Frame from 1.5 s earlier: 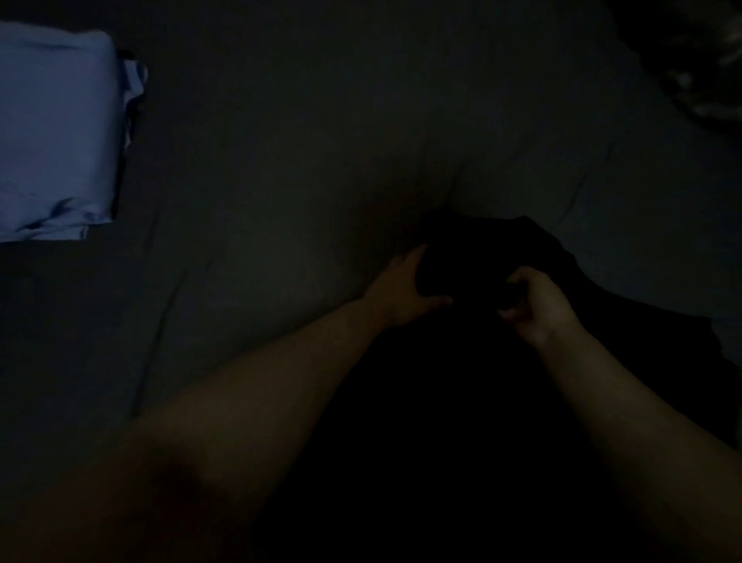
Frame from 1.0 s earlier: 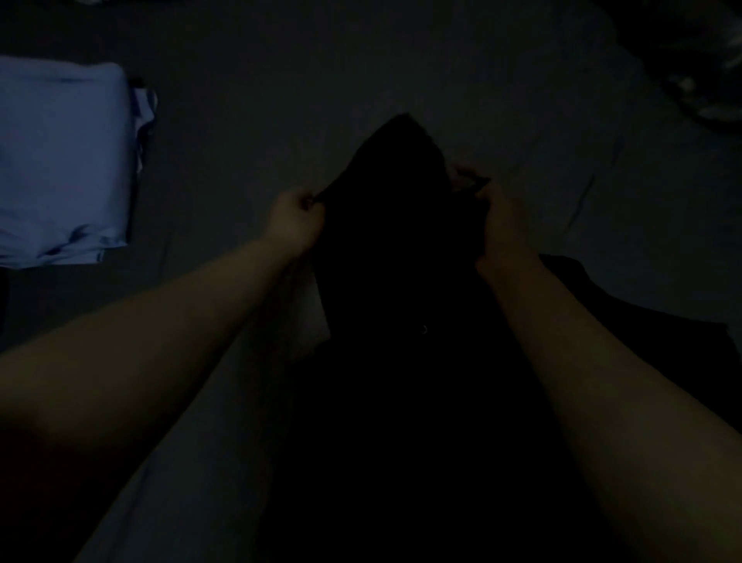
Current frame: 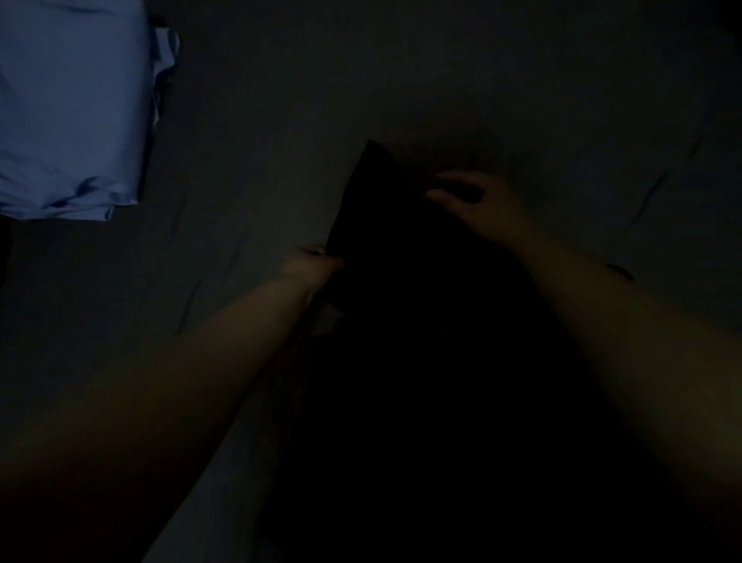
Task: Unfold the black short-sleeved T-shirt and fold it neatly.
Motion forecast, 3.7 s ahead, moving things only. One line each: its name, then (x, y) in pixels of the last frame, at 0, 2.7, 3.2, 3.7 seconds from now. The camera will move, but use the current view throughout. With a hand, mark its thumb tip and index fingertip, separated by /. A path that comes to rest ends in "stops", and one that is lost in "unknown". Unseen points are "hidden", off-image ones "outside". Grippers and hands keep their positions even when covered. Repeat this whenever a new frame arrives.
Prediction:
black short-sleeved T-shirt: (446, 406) hidden hidden (649, 364)

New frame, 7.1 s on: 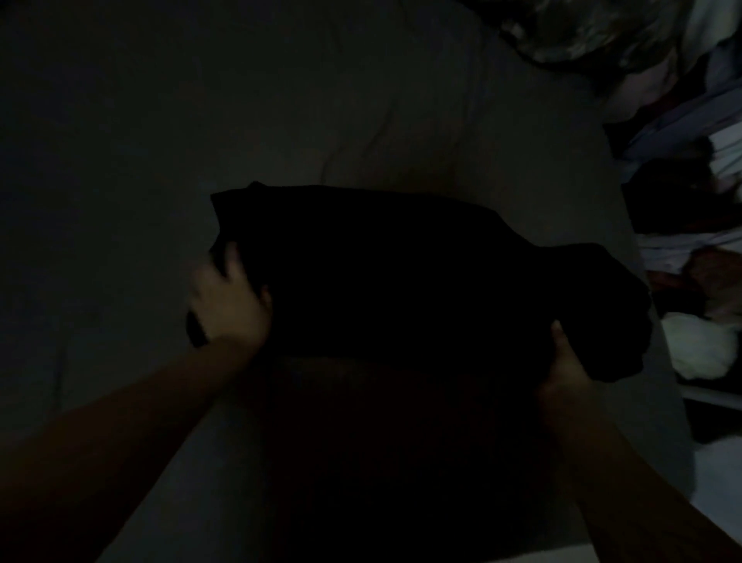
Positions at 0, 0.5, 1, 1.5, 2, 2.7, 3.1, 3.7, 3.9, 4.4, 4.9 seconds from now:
black short-sleeved T-shirt: (406, 279) (426, 291) (412, 309) (378, 305) (418, 316) (390, 312) (388, 314) (370, 314) (367, 333) (147, 488) outside
left hand: (261, 288)/(227, 256) (444, 363)/(458, 310) (477, 329)/(472, 333) (415, 331)/(356, 291) (463, 371)/(459, 330) (331, 346)/(353, 345) (377, 316)/(359, 309) (329, 294)/(304, 301) (336, 313)/(328, 313) (71, 482)/(113, 473) unknown
right hand: (559, 319)/(535, 324) (633, 320)/(625, 322) (576, 345)/(559, 328) (495, 353)/(509, 341) (555, 356)/(552, 344) (385, 324)/(392, 301) (427, 336)/(451, 312) (393, 320)/(415, 308) (386, 327)/(398, 313) (160, 445)/(206, 407) unknown

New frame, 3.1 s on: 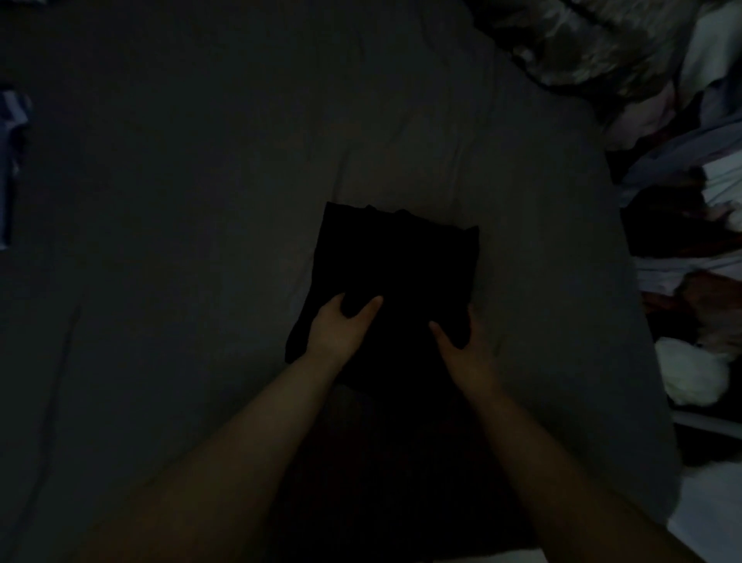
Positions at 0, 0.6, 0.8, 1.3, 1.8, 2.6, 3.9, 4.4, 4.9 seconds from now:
black short-sleeved T-shirt: (392, 296) (363, 295) (353, 317) outside hidden outside outside outside outside
folded light blue garment: (12, 145) (12, 145) (12, 145) (12, 145) (12, 145) (12, 145) (8, 164) outside outside
left hand: (382, 293)/(364, 290) (338, 270)/(311, 282) (343, 289)/(333, 294) (90, 397)/(126, 399) outside outside outside outside outside
right hand: (427, 320)/(451, 301) (395, 302)/(417, 297) (389, 304)/(400, 299) (180, 364)/(218, 350) unknown

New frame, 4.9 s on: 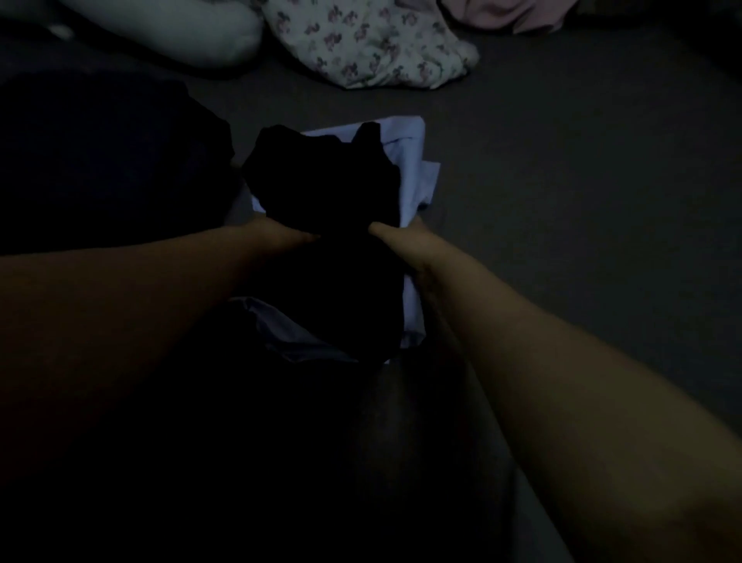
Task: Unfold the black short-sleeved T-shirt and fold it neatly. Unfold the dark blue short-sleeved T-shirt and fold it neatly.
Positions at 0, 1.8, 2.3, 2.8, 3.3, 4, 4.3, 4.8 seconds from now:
black short-sleeved T-shirt: (336, 232) outside outside stops
folded light blue garment: (408, 203) outside outside outside stops
folded black and olive clothes stack: (147, 435) (147, 435) (147, 435) (147, 435) (147, 435) (105, 470) (103, 562) outside
left hand: (319, 236)/(288, 224) outside outside outside/(741, 425) outside/(170, 437) (92, 482)/(61, 409) outside/(97, 452) outside
right hand: (372, 227)/(379, 205) outside outside outside (313, 516)/(403, 449) (265, 390)/(220, 408) (254, 449)/(202, 464) outside

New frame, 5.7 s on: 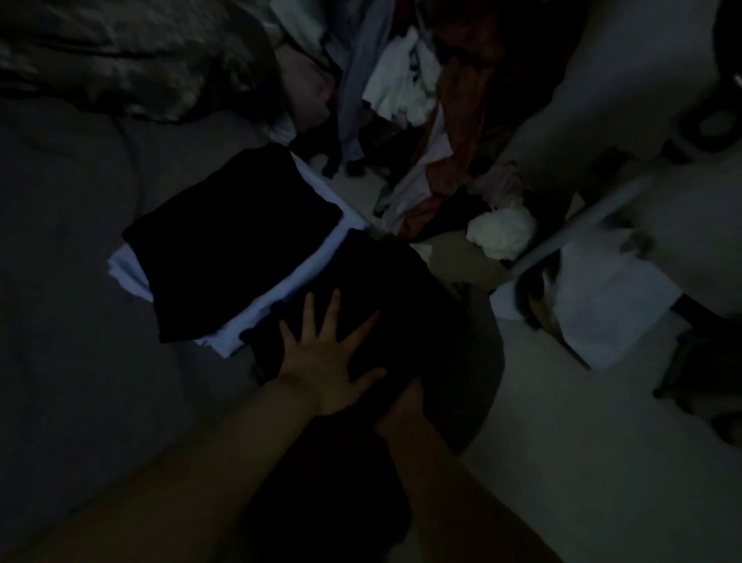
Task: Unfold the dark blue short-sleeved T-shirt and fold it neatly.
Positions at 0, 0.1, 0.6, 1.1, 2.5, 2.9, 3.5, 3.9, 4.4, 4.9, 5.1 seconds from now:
folded black and olive clothes stack: (359, 319) (358, 315) (349, 326) stops
left hand: (389, 371)/(377, 309) (386, 365)/(378, 304) (319, 350)/(284, 312) outside unknown
right hand: (401, 356)/(364, 349) (406, 357)/(385, 358) (360, 311)/(373, 280) outside/(44, 506) outside unknown

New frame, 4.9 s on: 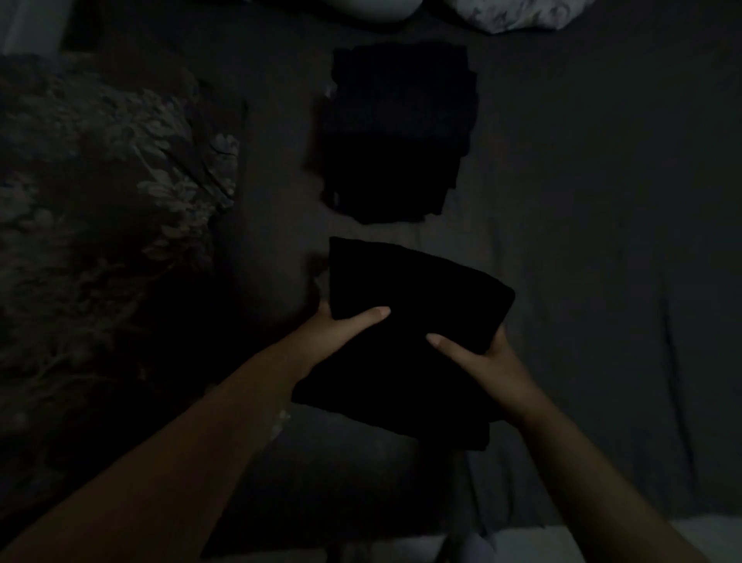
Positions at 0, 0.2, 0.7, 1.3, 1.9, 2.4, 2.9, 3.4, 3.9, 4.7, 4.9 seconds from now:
folded black and white clothes stack: (406, 342) (535, 378) outside outside outside outside outside outside outside outside outside
left hand: (389, 306)/(361, 289) (526, 343)/(465, 314) outside outside outside outside outside outside outside outside outside
right hand: (430, 340)/(453, 304) (564, 376)/(575, 339) outside outside outside unknown

